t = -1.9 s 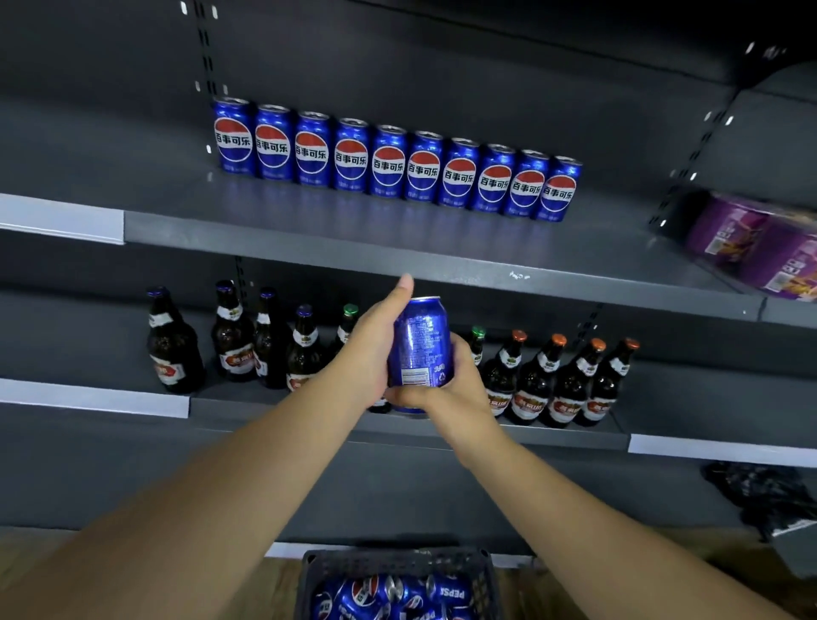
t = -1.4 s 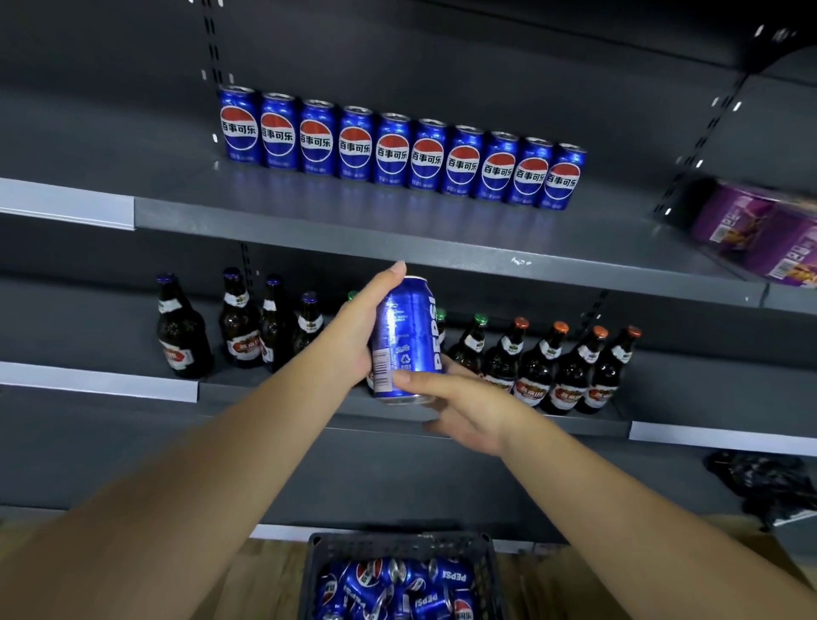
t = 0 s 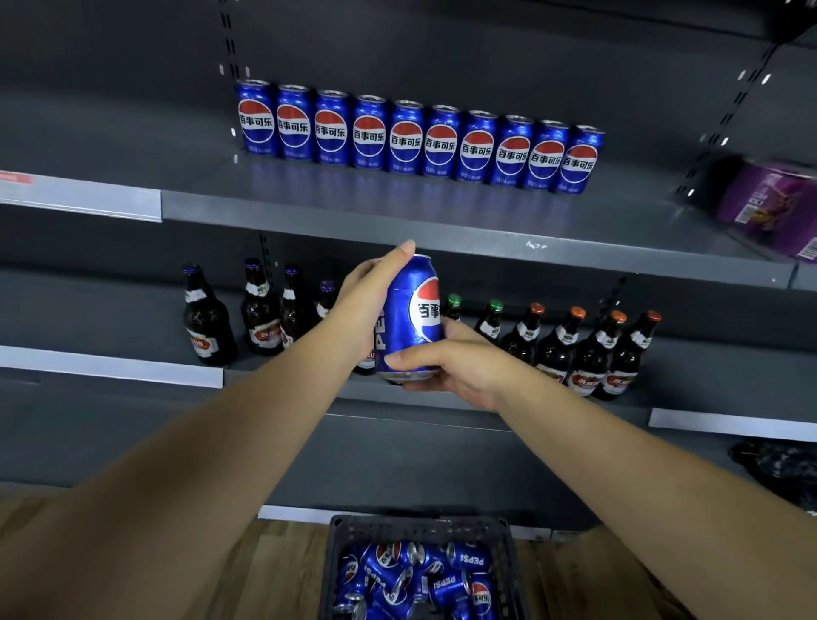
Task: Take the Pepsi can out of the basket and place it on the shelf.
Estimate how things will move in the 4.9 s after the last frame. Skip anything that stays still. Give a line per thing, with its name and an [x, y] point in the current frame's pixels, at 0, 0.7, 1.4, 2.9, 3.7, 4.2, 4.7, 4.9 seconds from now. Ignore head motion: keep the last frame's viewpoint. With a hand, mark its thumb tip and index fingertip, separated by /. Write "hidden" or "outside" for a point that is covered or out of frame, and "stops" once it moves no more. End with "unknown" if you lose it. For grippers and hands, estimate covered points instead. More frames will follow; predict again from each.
blue Pepsi can: [408, 317] [406, 289] [495, 221] [627, 181] [620, 168] [618, 166] stops
left hand: [417, 244]/[409, 264] [419, 235]/[418, 242] [447, 202]/[454, 202] [555, 194]/[563, 193] [560, 200]/[568, 202] stops
right hand: [383, 369]/[379, 335] [382, 325]/[407, 293] [463, 248]/[497, 231] [599, 203]/[632, 189] [600, 186]/[626, 179] [604, 192]/[614, 200] [612, 200]/[616, 191] [615, 201]/[619, 189]

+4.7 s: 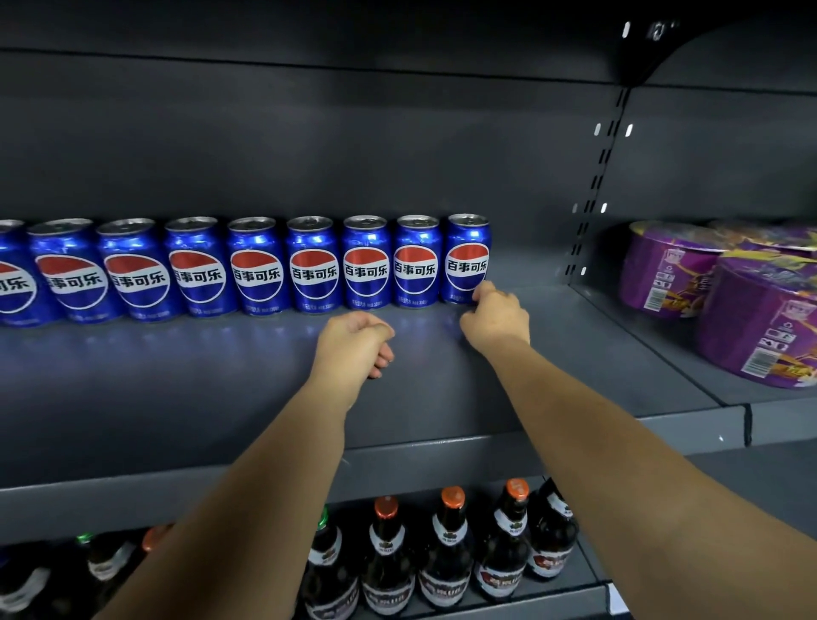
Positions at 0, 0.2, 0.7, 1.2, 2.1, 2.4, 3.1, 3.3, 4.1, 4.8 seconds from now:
left hand: [385, 330]/[392, 333] [384, 331]/[392, 334] [383, 331]/[392, 335] [366, 368]/[368, 375] outside outside outside outside outside outside
right hand: [472, 311]/[478, 295] [475, 313]/[482, 292] [466, 318]/[465, 304] [440, 388]/[435, 367] outside/[121, 617] outside outside outside outside outside

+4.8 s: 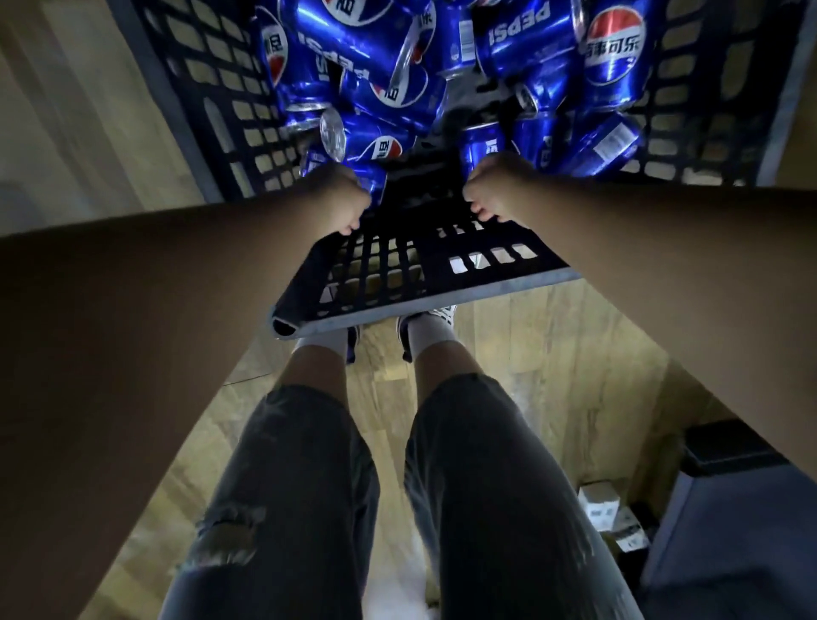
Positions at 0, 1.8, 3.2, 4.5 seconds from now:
blue Pepsi can: [481, 148] [469, 173] hidden hidden
left hand: [361, 193]/[364, 206] [297, 176]/[299, 183] unknown
right hand: [468, 194]/[458, 201] [418, 135]/[476, 117] unknown

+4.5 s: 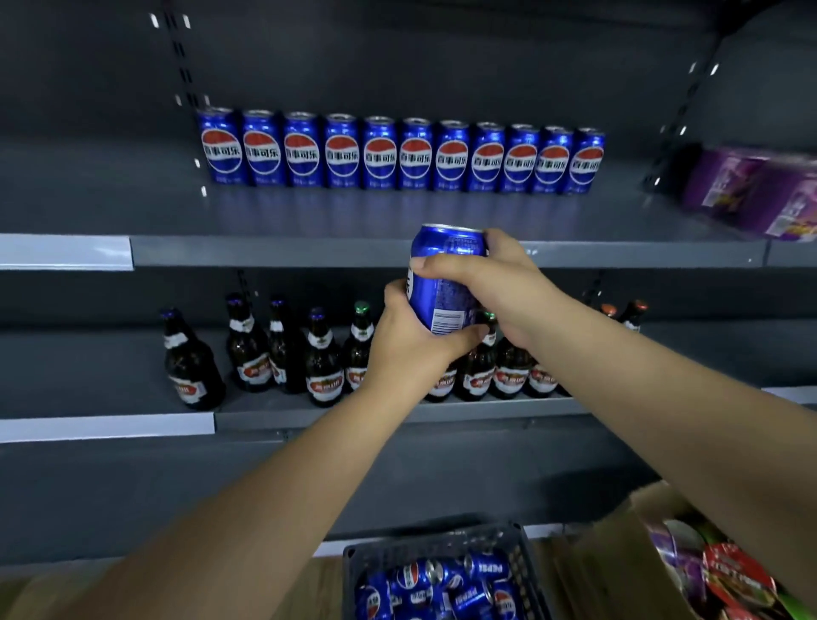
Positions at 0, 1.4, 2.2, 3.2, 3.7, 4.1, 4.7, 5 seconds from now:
blue Pepsi can: [444, 279] [476, 293] [487, 310] [412, 291] [444, 259] [533, 224] [658, 193] [653, 192]
left hand: [488, 329]/[429, 285] [522, 348]/[475, 304] [520, 377]/[497, 322] [433, 368]/[428, 317] [445, 328]/[447, 277] [513, 229]/[505, 238] [568, 228]/[581, 228] [584, 224]/[576, 224]
right hand: [410, 261]/[440, 242] [478, 246]/[449, 252] [496, 255]/[446, 271] [383, 343]/[395, 306] [416, 306]/[433, 272] [505, 256]/[513, 231] [631, 221]/[634, 202] [630, 216]/[641, 198]

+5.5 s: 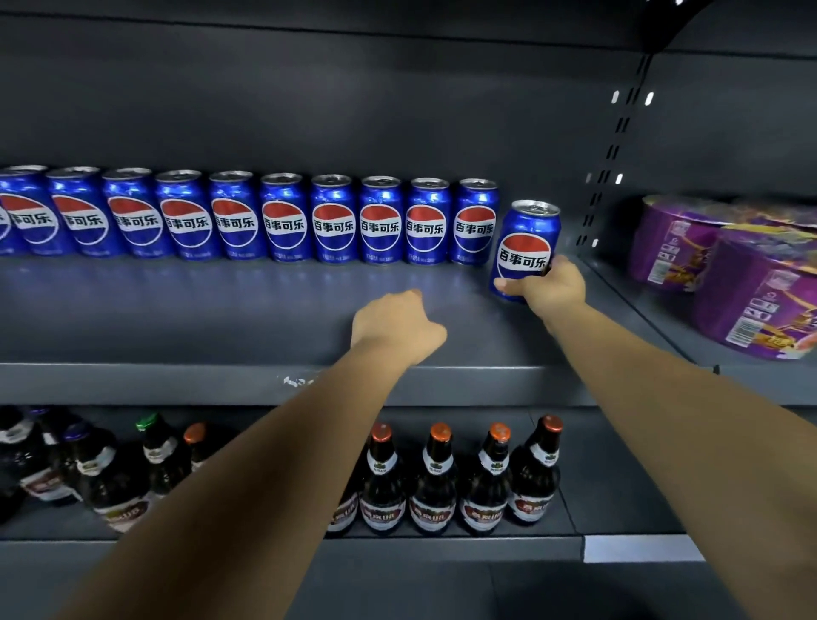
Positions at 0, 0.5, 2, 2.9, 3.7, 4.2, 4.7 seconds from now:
blue Pepsi can: [525, 251] [532, 238] [516, 224] [516, 224] [516, 224] hidden hidden
left hand: [426, 323]/[416, 317] [426, 321]/[416, 316] [423, 317]/[413, 318] [320, 324]/[323, 330] [97, 504]/[112, 512] [74, 617]/outside outside
right hand: [495, 280]/[528, 262] [510, 269]/[554, 255] [519, 284]/[526, 260] [348, 342]/[361, 337] [133, 525]/[163, 446] outside/[111, 591] outside

